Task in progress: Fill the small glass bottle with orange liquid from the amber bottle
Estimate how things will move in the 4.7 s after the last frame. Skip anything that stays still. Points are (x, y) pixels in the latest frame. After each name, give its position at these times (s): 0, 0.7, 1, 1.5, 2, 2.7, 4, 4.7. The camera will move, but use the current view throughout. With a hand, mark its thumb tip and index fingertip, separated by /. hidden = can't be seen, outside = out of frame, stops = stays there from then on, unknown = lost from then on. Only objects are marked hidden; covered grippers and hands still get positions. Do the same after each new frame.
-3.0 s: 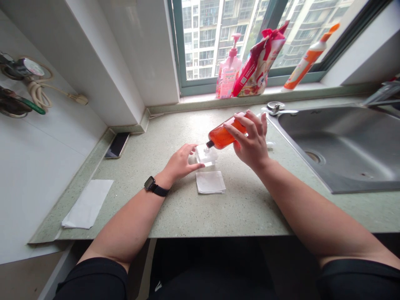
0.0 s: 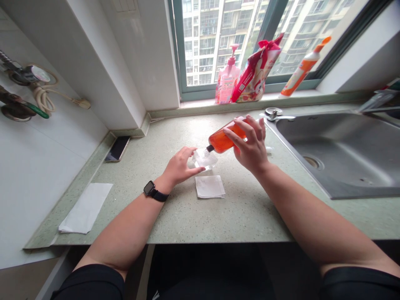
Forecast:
small clear glass bottle: (204, 159) (204, 159) (204, 159) (204, 159) (204, 159) (202, 159) (188, 144) (192, 148)
folded white tissue square: (210, 187) (210, 187) (210, 187) (210, 187) (210, 187) (210, 187) (210, 187) (215, 173)
left hand: (204, 169)/(198, 151) (204, 168)/(198, 151) (204, 168)/(198, 151) (204, 169)/(198, 152) (203, 168)/(199, 152) (199, 169)/(196, 153) (191, 152)/(179, 139) (196, 157)/(186, 141)
right hand: (237, 141)/(224, 129) (236, 141)/(223, 129) (235, 142)/(222, 129) (234, 143)/(222, 128) (235, 143)/(223, 128) (221, 149)/(228, 131) (215, 168)/(214, 168) (220, 170)/(215, 165)

